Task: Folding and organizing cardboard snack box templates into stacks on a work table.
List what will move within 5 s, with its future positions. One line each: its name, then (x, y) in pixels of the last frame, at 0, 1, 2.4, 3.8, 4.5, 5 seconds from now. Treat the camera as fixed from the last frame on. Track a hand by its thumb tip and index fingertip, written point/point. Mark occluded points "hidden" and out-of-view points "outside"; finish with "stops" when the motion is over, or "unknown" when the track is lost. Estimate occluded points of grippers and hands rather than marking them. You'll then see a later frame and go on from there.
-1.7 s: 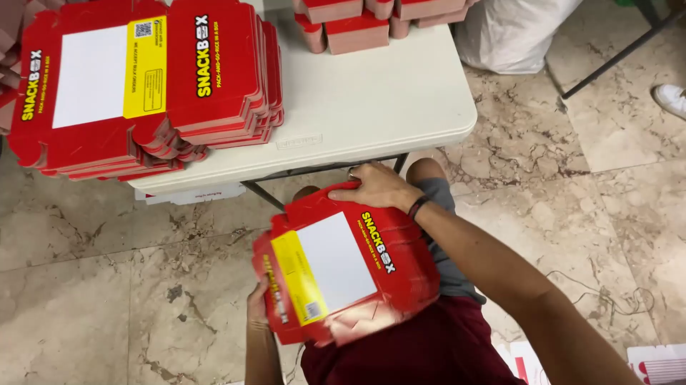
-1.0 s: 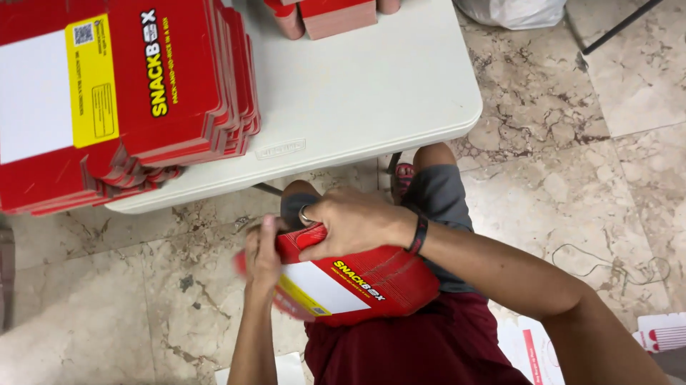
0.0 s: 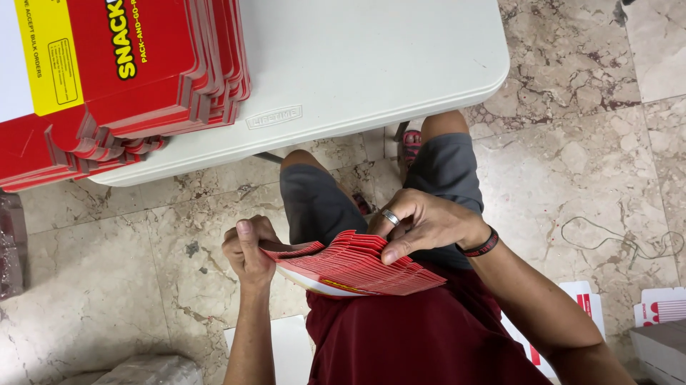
stack of red snack box templates: (352, 267) (345, 260) (341, 259) (319, 260) (318, 263) (330, 258)
left hand: (241, 222)/(276, 255) (246, 222)/(277, 254) (246, 219)/(264, 251) (250, 218)/(261, 252) (253, 217)/(280, 240) (194, 160)/(190, 154)
right hand: (377, 264)/(361, 253) (370, 238)/(341, 224) (358, 262)/(337, 227) (344, 276)/(325, 229) (341, 247)/(329, 216) (320, 232)/(354, 203)

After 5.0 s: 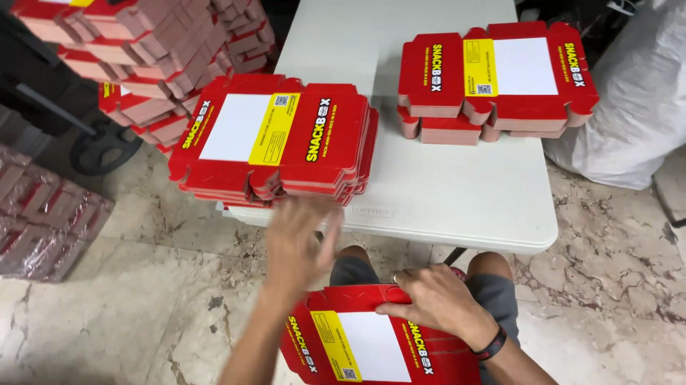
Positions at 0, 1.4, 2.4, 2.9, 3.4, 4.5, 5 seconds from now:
stack of red snack box templates: (377, 340) (373, 329) (411, 336) (418, 334) (416, 339) (396, 334) (394, 334)
few loose red snack box templates: (268, 130) (256, 74) (312, 331) (291, 307) (330, 345) (358, 319) (359, 317)
left hand: (338, 216)/(337, 212) (227, 71)/(230, 74) (130, 314)/(138, 294) (168, 316)/(196, 310) (247, 331)/(249, 323) (287, 294)/(288, 289) (282, 293)/(284, 288)
right hand: (377, 312)/(412, 299) (376, 299)/(404, 287) (385, 254)/(405, 268) (389, 261)/(399, 269) (389, 279)/(409, 259) (437, 284)/(439, 280) (426, 274)/(424, 263)

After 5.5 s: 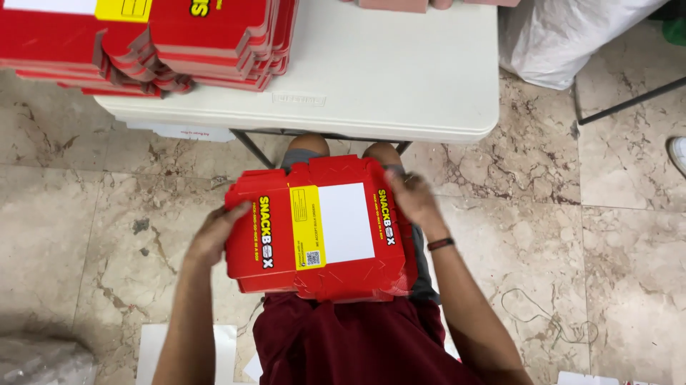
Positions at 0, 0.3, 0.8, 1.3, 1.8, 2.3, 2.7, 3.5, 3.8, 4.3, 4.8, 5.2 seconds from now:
stack of red snack box templates: (322, 229) (327, 232) (358, 229) (367, 220) (476, 23) (469, 37) (492, 16) outside stops
left hand: (263, 197)/(243, 204) (248, 227)/(238, 207) (278, 228)/(267, 187) (281, 223)/(278, 209) (333, 44)/outside (332, 76)/(297, 17) (344, 62)/(310, 2) outside outside outside outside outside
right hand: (379, 174)/(391, 186) (406, 205)/(420, 177) (441, 246)/(449, 222) (462, 237)/(455, 227) (626, 69)/(642, 34) (630, 57)/outside (637, 53)/(654, 23) outside outside outside outside (553, 16)/(566, 9)

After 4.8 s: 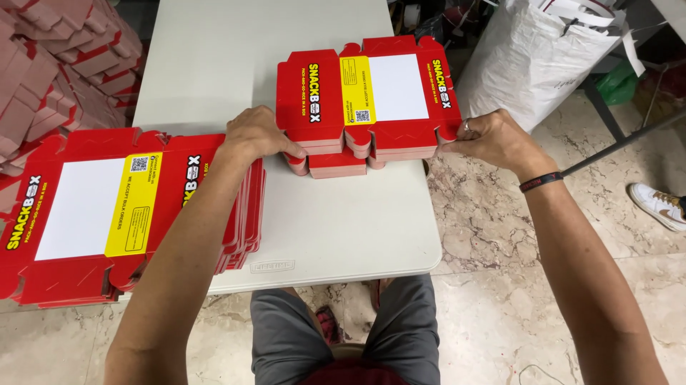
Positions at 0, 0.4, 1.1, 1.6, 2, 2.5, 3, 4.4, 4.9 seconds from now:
stack of red snack box templates: (123, 207) (123, 207) (123, 207) (142, 208) (128, 209) (105, 211) (360, 225) (338, 377) (291, 384)
left hand: (303, 149)/(276, 129) (282, 140)/(245, 73) (95, 187)/(48, 178) (96, 182)/(48, 171) (84, 186)/(10, 173) outside (278, 250)/(261, 219) outside/(230, 384) (235, 381)/(244, 372)
right hand: (445, 151)/(456, 145) (466, 165)/(476, 154) (221, 221)/(252, 207) (222, 221)/(248, 208) (215, 218)/(227, 213) (244, 211)/(257, 199) (465, 222)/(455, 204) (437, 339)/(464, 316) (318, 335)/(336, 287)

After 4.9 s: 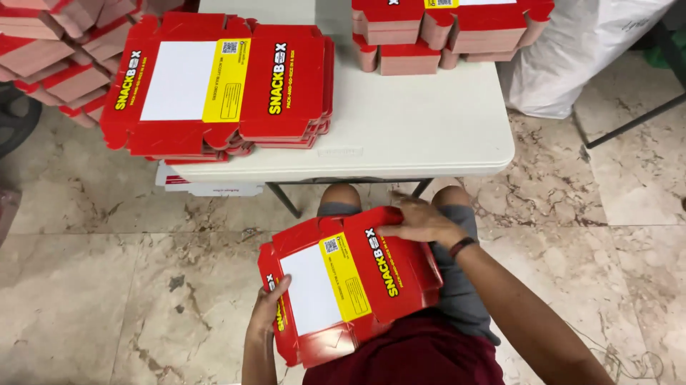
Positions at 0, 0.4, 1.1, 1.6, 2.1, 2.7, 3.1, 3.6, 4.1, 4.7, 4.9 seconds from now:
stack of red snack box templates: (345, 280) (355, 274) (357, 293) (356, 288) (362, 291) stops
left hand: (289, 277)/(293, 275) (292, 269)/(311, 270) (344, 254)/(328, 266) (318, 232)/(311, 263) (270, 245)/(291, 279) (272, 250)/(293, 282) (271, 251)/(292, 282) (276, 249)/(294, 280) stops
right hand: (377, 232)/(391, 196) (352, 219)/(374, 227) (365, 286)/(395, 256) (391, 285)/(398, 242) (429, 278)/(415, 267) (429, 262)/(413, 256) (428, 281)/(413, 251) (424, 262)/(408, 246) (423, 271)/(410, 250) (421, 288)/(408, 258) (414, 259)/(411, 232)

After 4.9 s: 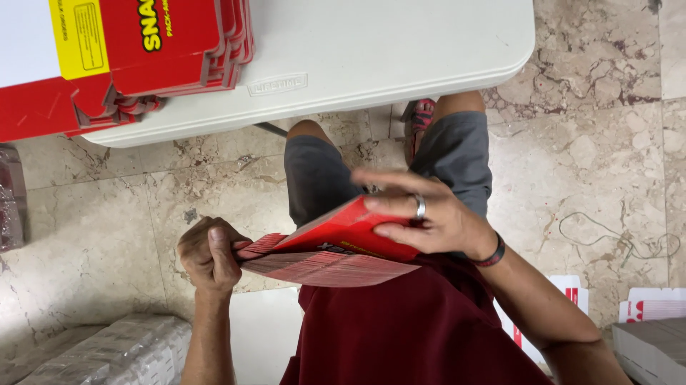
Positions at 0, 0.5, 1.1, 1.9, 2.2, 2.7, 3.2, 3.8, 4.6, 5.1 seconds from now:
stack of red snack box templates: (330, 246) (329, 240) (328, 239) (324, 240) (322, 238) (319, 239) (320, 237) (318, 238) stops
left hand: (213, 228)/(248, 251) (219, 224)/(243, 250) (223, 226)/(243, 252) (224, 225)/(239, 252) (222, 225)/(238, 251) (222, 225)/(239, 252) (226, 221)/(240, 248) (227, 219)/(237, 250) stops
right hand: (372, 229)/(357, 207) (378, 256)/(359, 216) (375, 248)/(351, 220) (366, 220)/(342, 216) (362, 263)/(343, 215) (353, 215)/(339, 217) (357, 260)/(339, 217) (353, 218)/(326, 220) (351, 252)/(331, 218) (354, 232)/(327, 222)

